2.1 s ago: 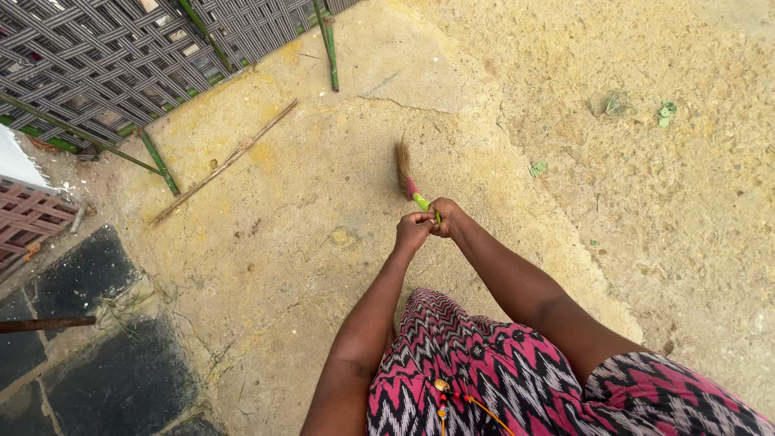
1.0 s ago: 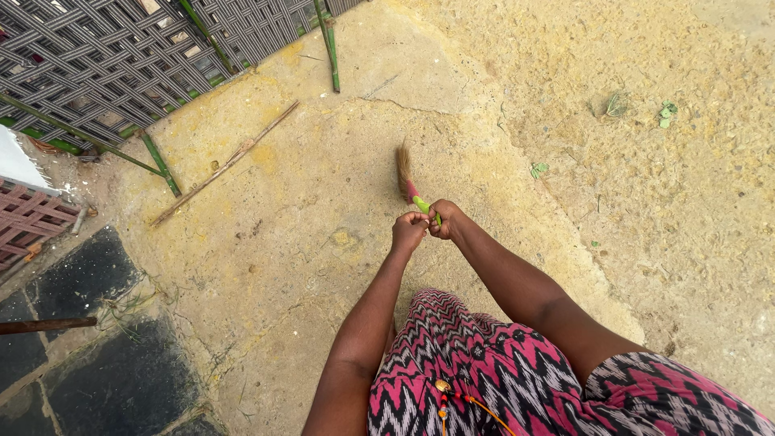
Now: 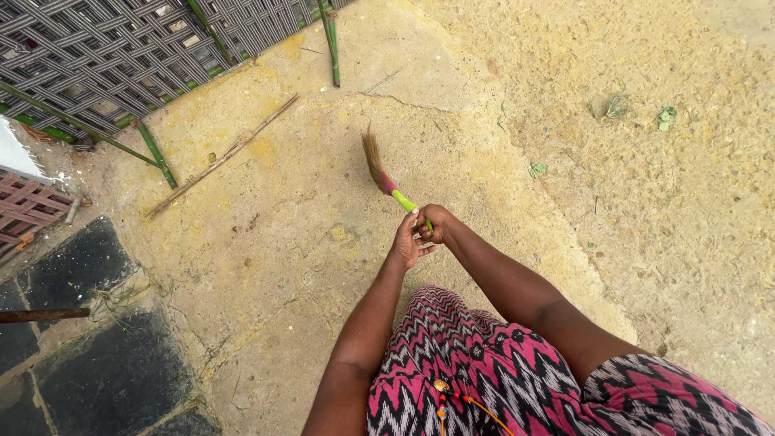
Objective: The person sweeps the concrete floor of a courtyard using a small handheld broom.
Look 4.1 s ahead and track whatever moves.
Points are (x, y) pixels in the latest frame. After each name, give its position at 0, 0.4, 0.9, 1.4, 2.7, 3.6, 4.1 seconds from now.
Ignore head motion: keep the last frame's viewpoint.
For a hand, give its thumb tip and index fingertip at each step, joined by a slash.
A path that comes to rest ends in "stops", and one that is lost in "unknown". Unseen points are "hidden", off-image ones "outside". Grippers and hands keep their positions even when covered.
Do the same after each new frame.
grass broom with green and pink handle: (389, 185) (392, 184) (386, 191) (398, 210) (395, 211) (432, 177) (391, 205)
left hand: (414, 210)/(426, 219) (413, 210)/(423, 219) (427, 217)/(425, 223) (432, 224)/(430, 232) (421, 221)/(417, 227) (438, 212)/(437, 223) (425, 218)/(426, 224)
right hand: (418, 222)/(416, 218) (418, 225)/(416, 222) (410, 223)/(409, 229) (413, 228)/(412, 235) (401, 228)/(400, 235) (428, 215)/(425, 222) (415, 219)/(412, 229)

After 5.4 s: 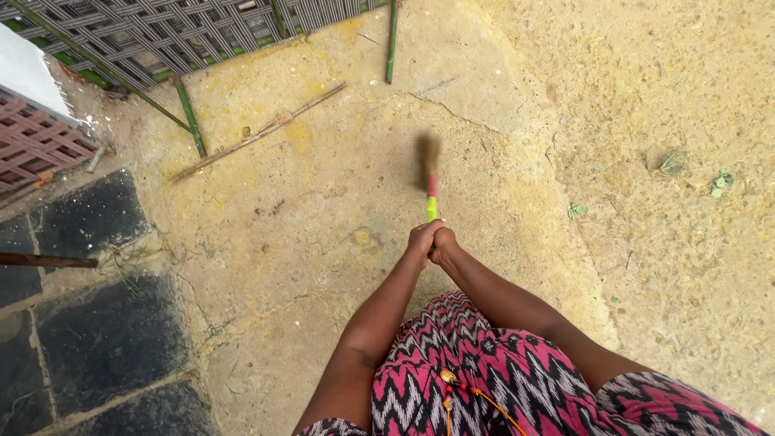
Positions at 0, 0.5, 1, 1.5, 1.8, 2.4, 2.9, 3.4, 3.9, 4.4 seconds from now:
grass broom with green and pink handle: (432, 187) (353, 165) (389, 160) (409, 111) (446, 126) (417, 100) (463, 118) (443, 118) (483, 127) (456, 145)
left hand: (443, 220)/(444, 226) (395, 202)/(397, 213) (421, 175)/(421, 188) (439, 141)/(439, 154) (462, 140)/(461, 151) (434, 136)/(435, 145) (447, 148)/(451, 156) (452, 147)/(450, 153) (454, 158)/(453, 166) (450, 162)/(450, 169)
right hand: (432, 216)/(418, 219) (387, 207)/(377, 214) (411, 173)/(395, 181) (430, 148)/(420, 157) (450, 144)/(436, 149) (425, 139)/(419, 144) (441, 152)/(436, 157) (438, 154)/(431, 159) (449, 153)/(432, 157) (437, 162)/(426, 167)

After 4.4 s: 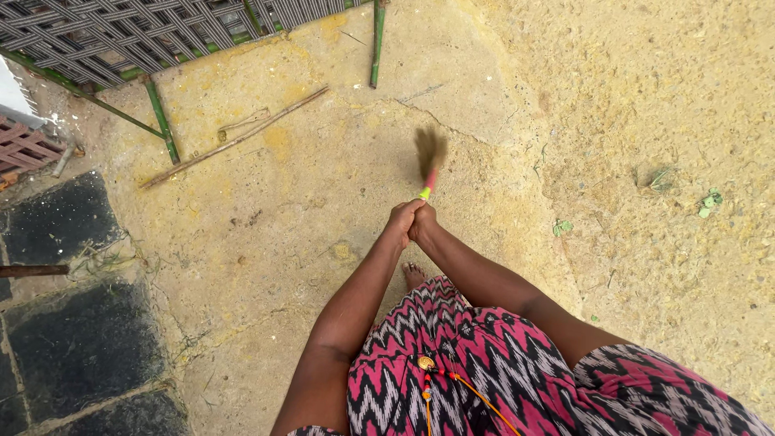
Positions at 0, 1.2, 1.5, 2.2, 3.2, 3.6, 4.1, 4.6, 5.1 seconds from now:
grass broom with green and pink handle: (431, 179) (465, 158) (396, 144) (375, 142) (399, 136) (427, 123) (453, 160) (425, 116) (496, 160)
left hand: (422, 198)/(424, 204) (418, 202)/(416, 205) (411, 192)/(407, 196) (413, 189)/(408, 196) (447, 165)/(429, 172) (447, 169)/(436, 178) (444, 177)/(440, 183) (457, 163)/(452, 167) (475, 175)/(472, 182)
right hand: (410, 194)/(399, 199) (411, 191)/(398, 190) (396, 188)/(387, 190) (392, 185)/(379, 191) (421, 195)/(420, 186) (426, 199)/(424, 191) (431, 201)/(429, 196) (445, 184)/(442, 174) (453, 199)/(454, 190)

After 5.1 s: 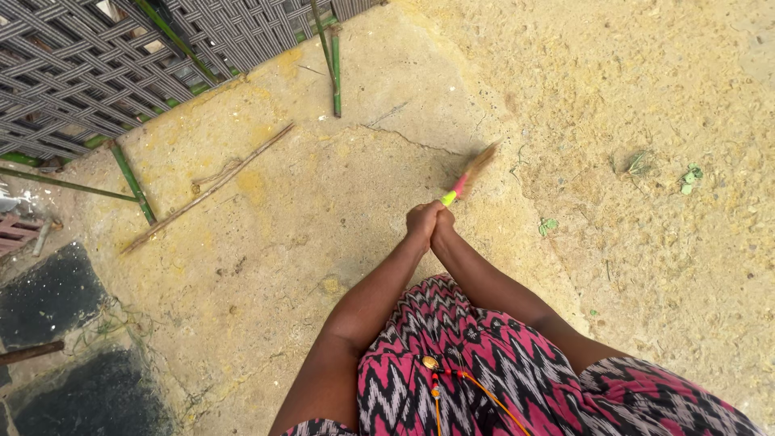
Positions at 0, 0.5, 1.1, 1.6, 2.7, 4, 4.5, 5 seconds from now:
grass broom with green and pink handle: (460, 185) (384, 133) (427, 73) (421, 80) (536, 186) (506, 287) (543, 258) (436, 417)
left hand: (440, 206)/(439, 212) (410, 158)/(409, 163) (393, 110)/(395, 119) (431, 118)/(428, 125) (506, 201)/(495, 207) (457, 250)/(450, 244) (472, 275)/(466, 268) (412, 352)/(408, 346)
right hand: (425, 230)/(425, 219) (395, 178)/(398, 172) (405, 128)/(408, 120) (423, 112)/(410, 111) (498, 200)/(491, 194) (449, 248)/(455, 245) (476, 262)/(474, 259) (418, 350)/(425, 339)

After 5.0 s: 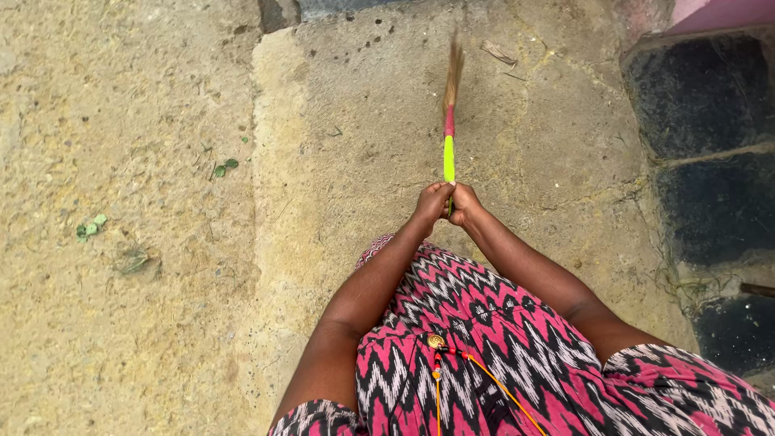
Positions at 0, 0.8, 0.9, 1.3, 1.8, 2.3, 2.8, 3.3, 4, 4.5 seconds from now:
grass broom with green and pink handle: (449, 124) (450, 100) (486, 98) (394, 120) (472, 54) (544, 27) (534, 16) (502, 45) (395, 59) (267, 84)
left hand: (449, 185)/(450, 191) (487, 169)/(488, 174) (500, 168)/(500, 176) (457, 155)/(460, 166) (519, 141)/(517, 140) (579, 75)/(570, 85) (588, 94)/(555, 93) (556, 79)/(513, 83) (418, 84)/(416, 94) (332, 108)/(334, 120)
right hand: (441, 183)/(431, 191) (478, 167)/(470, 169) (495, 168)/(485, 171) (442, 160)/(439, 168) (500, 130)/(491, 132) (542, 73)/(538, 76) (569, 100)/(564, 99) (507, 91)/(504, 95) (395, 95)/(391, 103) (324, 110)/(319, 114)

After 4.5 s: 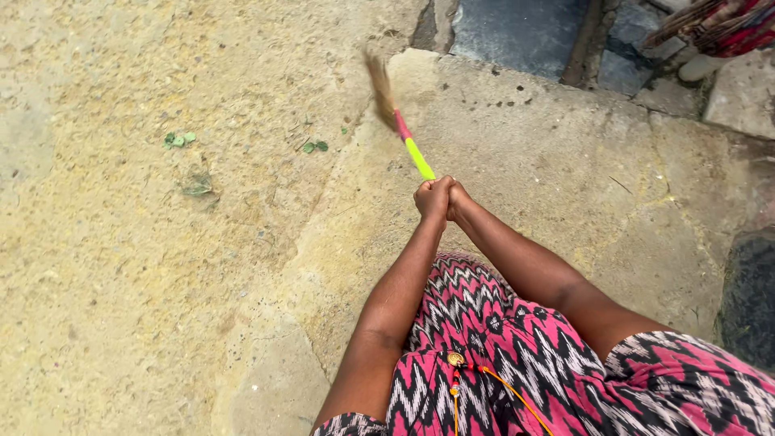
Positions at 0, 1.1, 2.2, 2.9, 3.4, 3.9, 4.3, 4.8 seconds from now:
grass broom with green and pink handle: (402, 127) (332, 143) (290, 289) outside (196, 423) (185, 430) (115, 402) outside
left hand: (449, 178)/(444, 188) (329, 159)/(335, 168) (307, 261)/(318, 259) (276, 389)/(284, 384) (256, 419)/(257, 415) (190, 401)/(196, 397) (160, 425)/(173, 414) outside
right hand: (439, 172)/(433, 174) (319, 171)/(317, 178) (306, 279)/(314, 287) (285, 389)/(297, 395) (265, 412)/(270, 417) (224, 398)/(212, 401) (205, 418)/(195, 418) outside

